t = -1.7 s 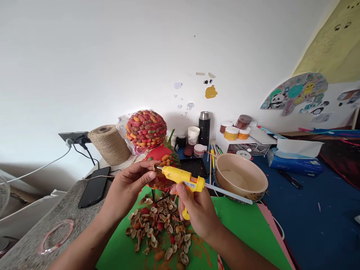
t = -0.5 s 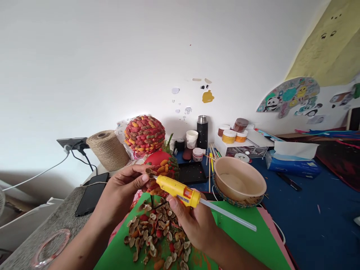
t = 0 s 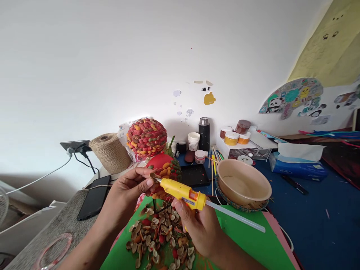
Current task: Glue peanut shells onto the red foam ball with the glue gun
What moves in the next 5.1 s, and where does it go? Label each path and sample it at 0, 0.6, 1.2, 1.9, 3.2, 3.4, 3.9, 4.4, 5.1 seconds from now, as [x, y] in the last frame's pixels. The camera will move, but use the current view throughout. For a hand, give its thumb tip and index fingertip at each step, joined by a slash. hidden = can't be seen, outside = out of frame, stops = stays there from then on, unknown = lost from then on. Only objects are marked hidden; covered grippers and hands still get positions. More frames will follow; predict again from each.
yellow hot glue gun: [183, 193] [184, 192] [186, 190] [193, 170] [187, 177] [185, 180] [182, 184] stops
olive-brown peanut shell: [153, 176] [158, 180] [159, 179] [168, 195] [149, 170] [152, 172] [156, 175] stops
left hand: [156, 178]/[152, 174] [160, 181]/[157, 177] [160, 180]/[158, 178] [171, 196]/[169, 193] [151, 172]/[147, 168] [155, 174]/[151, 170] [159, 177]/[155, 173] stops
right hand: [175, 197]/[172, 210] [176, 197]/[176, 215] [177, 195]/[178, 210] [190, 170]/[176, 179] [186, 181]/[176, 195] [181, 185]/[182, 204] [176, 189]/[179, 205] [175, 187]/[179, 203] [173, 189]/[183, 207]

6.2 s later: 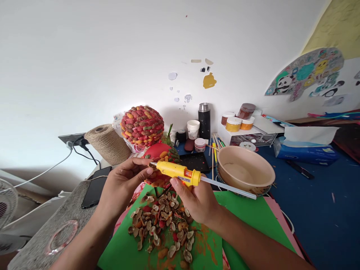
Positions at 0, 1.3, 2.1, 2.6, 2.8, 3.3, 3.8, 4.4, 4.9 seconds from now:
left hand: [156, 167]/[152, 164] [153, 166]/[149, 163] [152, 166]/[148, 162] [151, 165]/[147, 161] stops

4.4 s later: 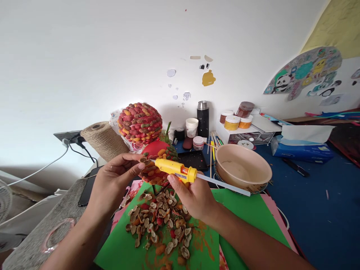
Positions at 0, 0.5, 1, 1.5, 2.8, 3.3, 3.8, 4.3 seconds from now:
right hand: [167, 176]/[175, 188] [166, 177]/[171, 189] [167, 177]/[176, 191] [167, 177]/[174, 191] [166, 177]/[170, 189] [164, 178]/[165, 188] [163, 179]/[161, 185] [163, 179]/[163, 191]

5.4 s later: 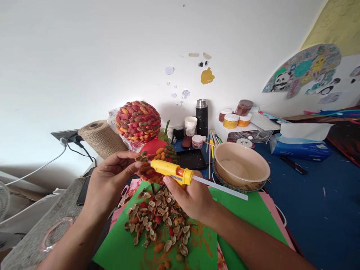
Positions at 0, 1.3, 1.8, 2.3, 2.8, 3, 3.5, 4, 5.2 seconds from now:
yellow hot glue gun: [172, 171] [195, 150] [197, 149] [195, 150] [193, 151] [192, 151] [190, 153] [188, 154] [186, 157]
right hand: [164, 177]/[163, 186] [189, 148]/[187, 168] [191, 146]/[187, 166] [188, 148]/[185, 167] [186, 149]/[183, 168] [185, 149]/[183, 168] [183, 151]/[181, 169] [179, 153]/[179, 171] [179, 158]/[177, 171]

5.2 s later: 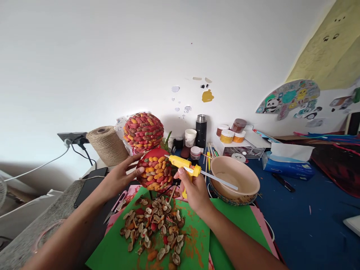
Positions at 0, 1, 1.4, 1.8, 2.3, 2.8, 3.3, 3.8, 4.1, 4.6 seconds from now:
yellow hot glue gun: [185, 167] [181, 173] [181, 173] [187, 167] [186, 168] [189, 165] [190, 164] [189, 167] [191, 164] [193, 162]
red foam ball partly covered in shells: [155, 170] [153, 175] [152, 174] [152, 175] [153, 177] [155, 173] [153, 177] [152, 175] [152, 174] [151, 171]
left hand: [145, 165]/[145, 155] [144, 167]/[149, 153] [143, 165]/[149, 155] [138, 164]/[145, 157] [141, 163]/[146, 158] [143, 161]/[145, 163] [141, 165]/[147, 162] [140, 162]/[146, 166] [139, 159]/[145, 163] [137, 163]/[144, 166]
right hand: [179, 167]/[175, 179] [175, 175]/[170, 185] [175, 175]/[167, 185] [181, 167]/[172, 170] [181, 168]/[172, 172] [185, 164]/[176, 167] [183, 163]/[179, 169] [183, 167]/[176, 170] [186, 164]/[177, 167] [188, 162]/[179, 167]

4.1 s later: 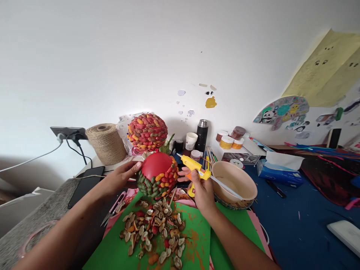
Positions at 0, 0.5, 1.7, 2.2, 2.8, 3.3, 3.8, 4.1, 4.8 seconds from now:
yellow hot glue gun: [196, 168] [197, 166] [195, 172] [195, 172] [192, 175] [194, 175] [193, 175] [192, 177] [196, 172]
small pale peanut shell: hidden hidden hidden hidden hidden hidden hidden [143, 199] [137, 145]
left hand: [144, 160]/[147, 165] [142, 164]/[146, 167] [138, 157]/[139, 159] [127, 147]/[127, 149] [139, 207]/[140, 213] [139, 206]/[145, 210] [139, 205]/[145, 209] [143, 197]/[137, 205] [139, 148]/[135, 145]
right hand: [192, 167]/[181, 170] [194, 165]/[182, 170] [190, 172]/[182, 174] [189, 174]/[182, 175] [187, 177]/[178, 178] [188, 177]/[179, 177] [186, 177]/[177, 178] [185, 180]/[177, 179] [192, 173]/[181, 175]

